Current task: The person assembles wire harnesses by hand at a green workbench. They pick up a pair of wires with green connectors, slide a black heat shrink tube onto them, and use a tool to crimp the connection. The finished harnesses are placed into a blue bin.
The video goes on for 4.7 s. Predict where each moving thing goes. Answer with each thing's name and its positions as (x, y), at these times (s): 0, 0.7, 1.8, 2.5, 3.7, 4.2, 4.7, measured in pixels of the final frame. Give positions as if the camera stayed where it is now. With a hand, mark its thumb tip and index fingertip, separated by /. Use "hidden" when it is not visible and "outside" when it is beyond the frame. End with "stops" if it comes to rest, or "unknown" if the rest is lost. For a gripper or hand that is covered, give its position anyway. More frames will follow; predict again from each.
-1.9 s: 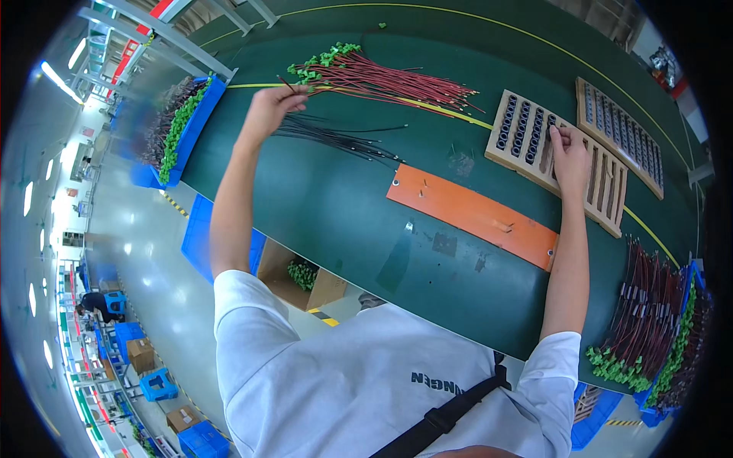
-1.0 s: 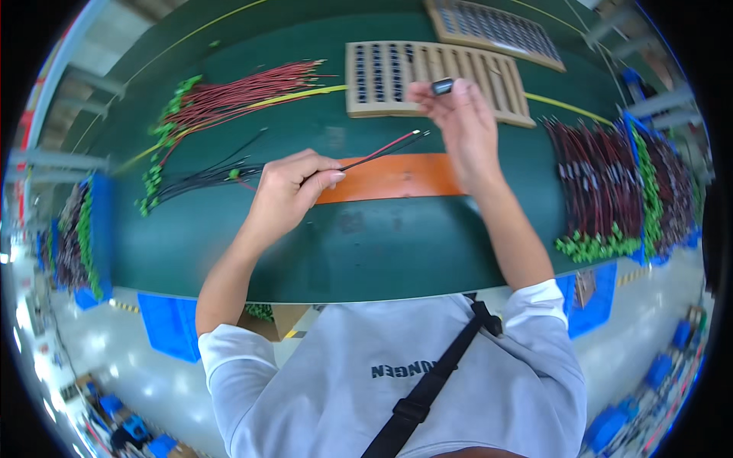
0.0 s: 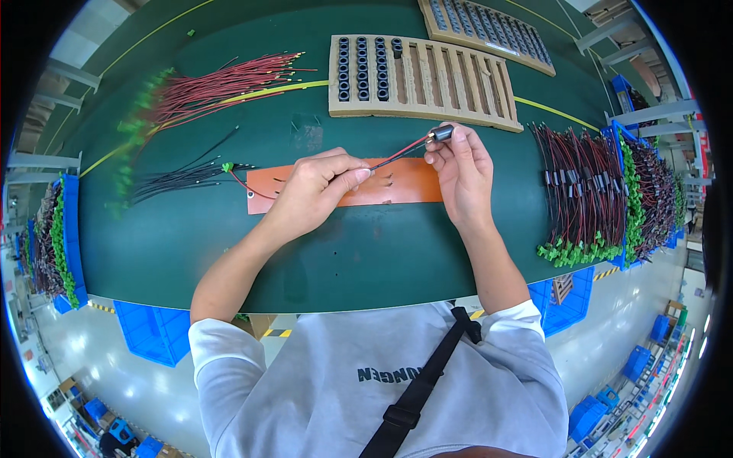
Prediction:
red and black wire pair with green connectors: (338, 177) (334, 178) (368, 172) (355, 173) (356, 175) (351, 178) (354, 183)
black cylindrical sleeve: (441, 134) (419, 146) (335, 176) (320, 179) (316, 183) (316, 188) (311, 191)
left hand: (362, 173)/(367, 172) (363, 172)/(364, 177) (303, 198)/(308, 181) (262, 194)/(266, 181) (258, 174)/(266, 176) (266, 202)/(270, 187) (264, 187)/(265, 174)
right hand: (462, 131)/(442, 128) (440, 141)/(421, 135) (345, 168)/(325, 165) (330, 169)/(311, 168) (326, 175)/(306, 174) (326, 181)/(306, 178) (320, 189)/(303, 179)

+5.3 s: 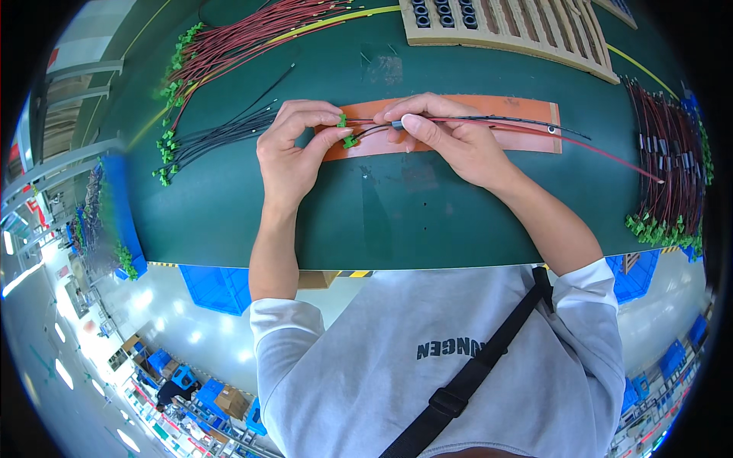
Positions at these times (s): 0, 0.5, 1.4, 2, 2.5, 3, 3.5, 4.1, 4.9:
red and black wire pair with green connectors: (458, 119) (459, 127) (462, 122) (455, 120) (457, 108) (378, 102) (325, 91) (321, 95) (365, 62)
left hand: (340, 127)/(335, 119) (344, 126)/(341, 114) (339, 148)/(339, 125) (343, 142)/(335, 107) (354, 142)/(351, 115) (389, 144)/(413, 121) (264, 86)/(277, 57) (249, 104)/(253, 86) (363, 126)/(351, 119)
right hand: (408, 121)/(386, 116) (403, 125)/(385, 122) (403, 126)/(391, 113) (404, 130)/(386, 121) (406, 118)/(386, 123) (392, 135)/(391, 127) (386, 132)/(388, 133) (397, 123)/(401, 118) (403, 99)/(399, 107)

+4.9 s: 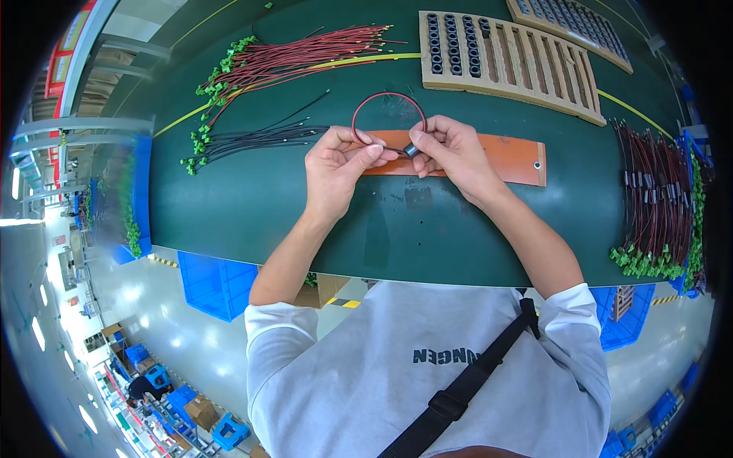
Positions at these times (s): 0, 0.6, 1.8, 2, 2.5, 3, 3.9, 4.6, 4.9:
red and black wire pair with green connectors: (387, 96) (397, 125) (445, 152) (446, 152) (444, 152) (440, 156) (435, 153) (436, 156) (444, 154)
black cylindrical sleeve: (411, 150) (409, 145) (432, 151) (429, 151) (431, 150) (423, 156) (425, 153) (427, 156) (446, 152)
left hand: (378, 148)/(369, 141) (403, 156)/(403, 144) (461, 154)/(462, 154) (464, 154)/(466, 153) (465, 154)/(468, 154) (401, 113)/(405, 110) (409, 153)/(418, 145) (427, 162)/(426, 153) (444, 160)/(444, 147)
right hand: (413, 131)/(410, 138) (422, 140)/(417, 138) (495, 149)/(490, 151) (495, 148)/(490, 155) (494, 148)/(491, 157) (500, 155)/(503, 158) (498, 155)/(504, 161) (490, 159)/(497, 162) (502, 157)/(509, 160)

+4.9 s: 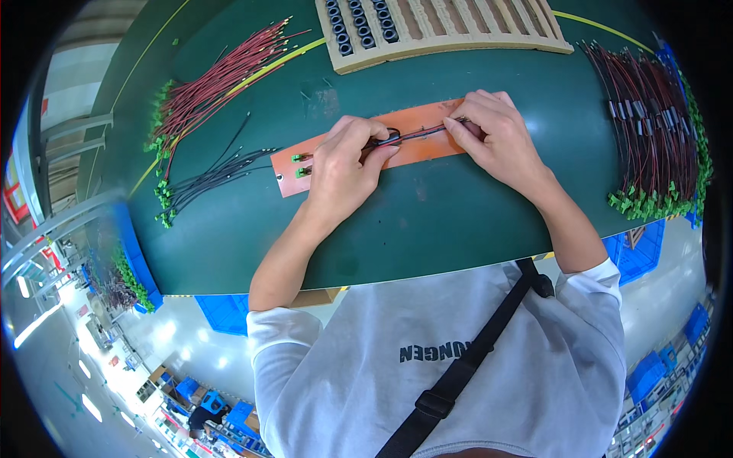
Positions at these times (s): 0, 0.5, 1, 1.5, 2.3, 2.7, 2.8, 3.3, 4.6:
red and black wire pair with green connectors: (384, 141) (403, 137) (415, 133) (427, 125) (407, 130) (403, 136) stops
black cylindrical sleeve: (385, 137) (408, 135) hidden hidden (402, 131) (403, 134) (407, 140) (399, 137) (400, 140)
left hand: (387, 145)/(380, 133) (408, 142)/(401, 128) (455, 122)/(454, 118) (467, 121)/(462, 129) (404, 143)/(407, 116) (401, 142)/(407, 124) (404, 146)/(407, 128) (404, 150)/(404, 126) (398, 143)/(408, 130)
right hand: (452, 124)/(461, 123) (472, 116)/(483, 122) (477, 117)/(486, 125) (476, 107)/(479, 114) (474, 101)/(481, 110) (474, 98)/(477, 108) (471, 92)/(476, 103) (466, 87)/(467, 103) (473, 86)/(483, 121)

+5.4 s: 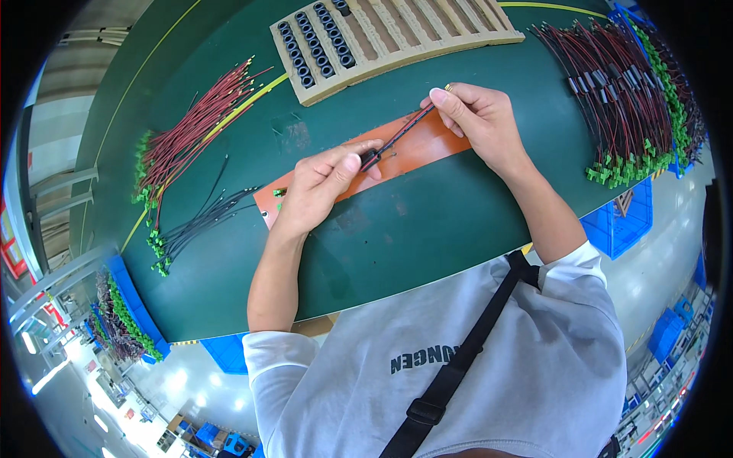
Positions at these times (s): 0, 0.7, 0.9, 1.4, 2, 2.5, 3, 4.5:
red and black wire pair with green connectors: (369, 161) (378, 169) (370, 162) (369, 164) (367, 158) (362, 159) (457, 141) hidden
black cylindrical sleeve: (369, 160) (378, 169) (370, 161) (369, 164) (368, 157) (358, 159) (463, 123) hidden
left hand: (367, 164)/(377, 144) (382, 179)/(385, 152) (376, 171)/(377, 144) (378, 171)/(376, 145) (374, 164)/(366, 143) (343, 167)/(341, 173) (388, 202)/(386, 189) (185, 192)/(182, 182)
right hand: (435, 93)/(443, 120) (431, 95)/(429, 112) (436, 93)/(431, 106) (435, 101)/(429, 109) (423, 115)/(416, 127) (414, 119)/(410, 133) (476, 137)/(437, 119) outside

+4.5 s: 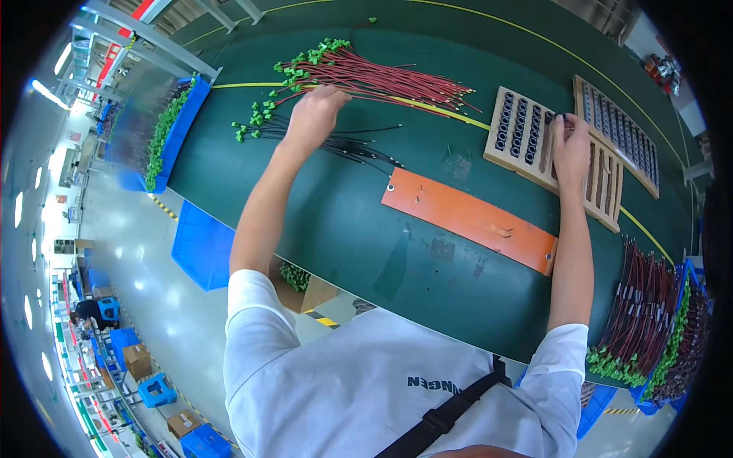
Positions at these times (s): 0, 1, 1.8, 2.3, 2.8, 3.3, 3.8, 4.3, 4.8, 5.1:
red and black wire pair with green connectors: hidden (328, 105) (330, 125) (324, 128) (245, 74) (320, 124) (440, 223) (435, 242) (443, 227) (443, 218)
black cylindrical sleeve: (560, 118) (555, 118) (555, 117) (555, 117) (577, 118) (568, 163) (549, 221) (527, 215) (555, 231) (556, 228)
left hand: (341, 107)/(348, 100) (314, 103)/(322, 100) (327, 125)/(332, 121) (326, 128)/(330, 123) (259, 76)/(261, 71) (264, 27)/(267, 21) (480, 202)/(468, 211) (486, 209)/(477, 216) (496, 222)/(485, 232) (497, 224)/(488, 231)
right hand: (559, 117)/(566, 118) (553, 118)/(560, 119) (552, 117)/(560, 117) (550, 118)/(555, 117) (566, 116)/(570, 115) (549, 191)/(546, 180) (548, 212)/(544, 200) (519, 213)/(529, 192) (558, 227)/(546, 203) (552, 224)/(545, 203)

